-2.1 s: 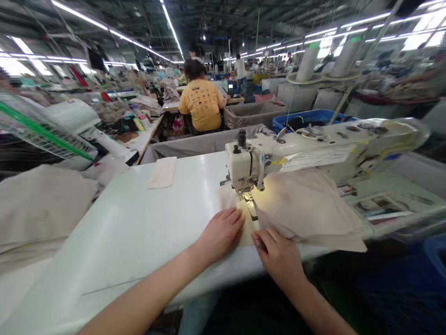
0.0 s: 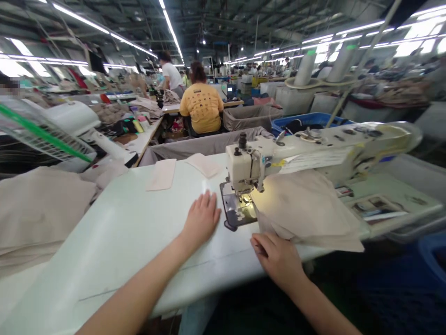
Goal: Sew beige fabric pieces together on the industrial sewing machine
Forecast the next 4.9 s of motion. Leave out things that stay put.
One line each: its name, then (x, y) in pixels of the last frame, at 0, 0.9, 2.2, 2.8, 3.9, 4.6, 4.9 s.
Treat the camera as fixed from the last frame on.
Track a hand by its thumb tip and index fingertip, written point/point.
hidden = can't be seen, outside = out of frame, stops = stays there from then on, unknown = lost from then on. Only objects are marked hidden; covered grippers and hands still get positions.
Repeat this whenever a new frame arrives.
beige fabric piece: (304, 204) (293, 202) (223, 241) (223, 232) (219, 244) (221, 247) (223, 249)
small dark thread snips: hidden hidden (269, 262) (260, 241) (258, 239) (259, 243) (261, 245)
left hand: (217, 210)/(216, 197) (251, 230)/(265, 214) (194, 247)/(206, 247) (198, 230)/(197, 245) (185, 250)/(194, 242) (184, 255)/(191, 241) (187, 261)/(199, 246)
right hand: (258, 242)/(254, 243) (308, 227)/(302, 227) (254, 304)/(245, 254) (246, 237)/(247, 236) (244, 238)/(243, 239) (244, 244)/(245, 245) (246, 247)/(247, 246)

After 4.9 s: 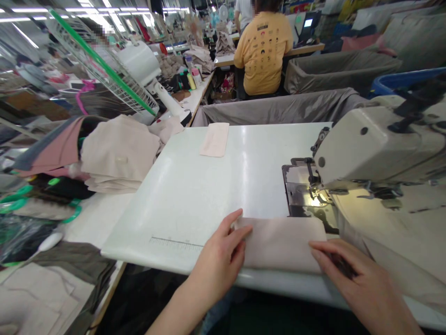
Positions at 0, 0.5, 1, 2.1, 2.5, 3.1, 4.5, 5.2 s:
small dark thread snips: (341, 264) (343, 267) (346, 272) (348, 270) (349, 271) (348, 270) (345, 260) (343, 259)
left hand: (240, 242)/(254, 231) (237, 237)/(244, 233) (236, 235)/(241, 220) (234, 237)/(244, 237) (233, 238)/(244, 238) (233, 237)/(244, 232) (242, 231)/(244, 227) (242, 231)/(245, 226)
right hand: (316, 256)/(313, 252) (318, 255)/(312, 252) (323, 257)/(316, 254) (321, 260)/(317, 254) (321, 260)/(317, 253) (320, 260)/(316, 253) (327, 248)/(319, 249) (328, 247)/(320, 250)

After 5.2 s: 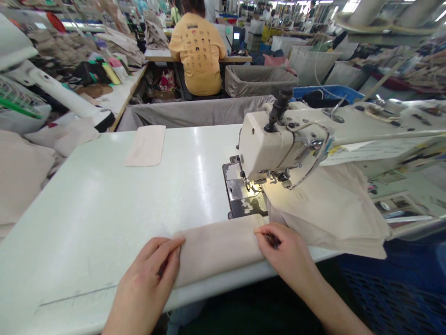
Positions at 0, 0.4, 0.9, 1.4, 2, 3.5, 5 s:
beige fabric piece: (218, 248) (220, 248) (219, 249) (219, 248) (222, 250) (225, 248) (237, 197)
small dark thread snips: (272, 240) (272, 240) (272, 240) (273, 241) (271, 244) (273, 247) (256, 234)
left hand: (179, 251)/(186, 242) (180, 254)/(185, 240) (178, 257)/(193, 242) (179, 254)/(186, 240) (179, 252)/(186, 244) (179, 247)/(187, 238) (241, 180)/(242, 170)
right hand: (261, 234)/(257, 239) (262, 234)/(258, 239) (260, 236)/(257, 239) (260, 234)/(254, 234) (261, 235)/(254, 235) (262, 243)/(258, 234) (252, 229)/(251, 221)

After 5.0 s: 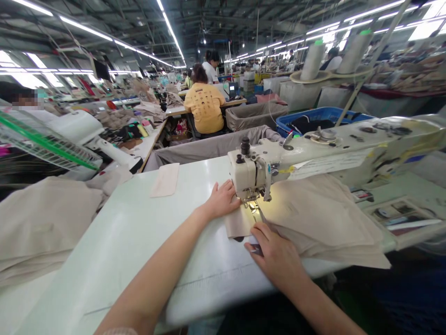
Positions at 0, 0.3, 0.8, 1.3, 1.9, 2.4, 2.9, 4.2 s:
beige fabric piece: (238, 216) (238, 216) (237, 215) (238, 212) (232, 198) (226, 188) (226, 187) (218, 236)
small dark thread snips: (256, 248) (257, 248) (256, 246) (254, 243) (251, 235) (252, 241) (253, 244) (256, 244)
left hand: (240, 200)/(241, 192) (241, 200)/(241, 191) (240, 200)/(241, 193) (239, 198)/(240, 190) (244, 227)/(248, 229) (241, 212)/(247, 211) (240, 214)/(247, 209) (246, 224)/(248, 219)
right hand: (252, 244)/(251, 236) (252, 242)/(251, 234) (253, 241)/(251, 234) (251, 239)/(251, 234) (251, 234)/(246, 223) (252, 237)/(246, 227) (252, 239)/(246, 229) (252, 241)/(248, 230)

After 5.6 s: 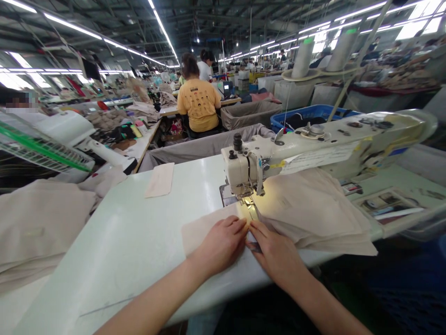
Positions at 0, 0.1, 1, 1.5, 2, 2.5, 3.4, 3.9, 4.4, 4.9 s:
beige fabric piece: (215, 229) (214, 229) (211, 205) (210, 204) (210, 206) (221, 227) (224, 231) (213, 231) (216, 223) (215, 222)
small dark thread snips: (256, 246) (255, 245) (249, 238) (248, 239) (249, 238) (260, 237) (260, 248) (260, 253) (255, 241) (254, 241)
left hand: (245, 239)/(250, 233) (244, 238)/(249, 231) (237, 211)/(243, 205) (237, 209)/(241, 205) (237, 209)/(241, 206) (227, 217)/(234, 210) (203, 223)/(199, 224) (241, 231)/(246, 223) (242, 220)/(246, 212) (242, 220)/(246, 213)
right hand: (253, 242)/(246, 228) (252, 241)/(246, 228) (248, 234)/(243, 221) (247, 235)/(242, 222) (249, 233)/(243, 223) (263, 236)/(252, 221) (269, 248)/(249, 241) (266, 250)/(248, 243) (254, 236)/(246, 234) (255, 236)/(247, 235)

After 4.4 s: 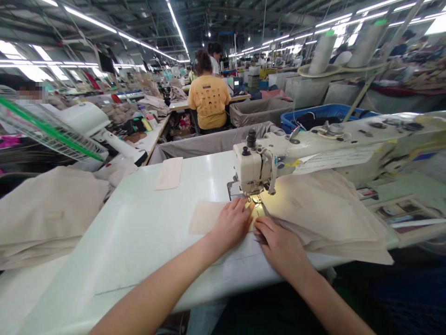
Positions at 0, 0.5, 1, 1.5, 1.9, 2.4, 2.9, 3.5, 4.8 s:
beige fabric piece: (223, 218) (222, 216) (222, 217) (220, 206) (219, 195) (218, 195) (217, 195) (216, 195) (253, 258)
small dark thread snips: (261, 238) (260, 238) (260, 237) (256, 229) (254, 225) (254, 232) (254, 231) (253, 231) (259, 237)
left hand: (249, 217)/(253, 209) (249, 217)/(253, 210) (249, 219)/(253, 209) (250, 222)/(249, 223) (247, 206)/(246, 209) (245, 208)/(250, 203) (244, 209)/(250, 202) (242, 209)/(247, 197) (246, 217)/(250, 211)
right hand: (261, 234)/(253, 231) (262, 233)/(254, 232) (260, 232)/(254, 231) (257, 227)/(251, 219) (255, 224)/(249, 215) (256, 228)/(249, 218) (256, 229)/(249, 219) (255, 228)/(248, 219) (259, 233)/(252, 225)

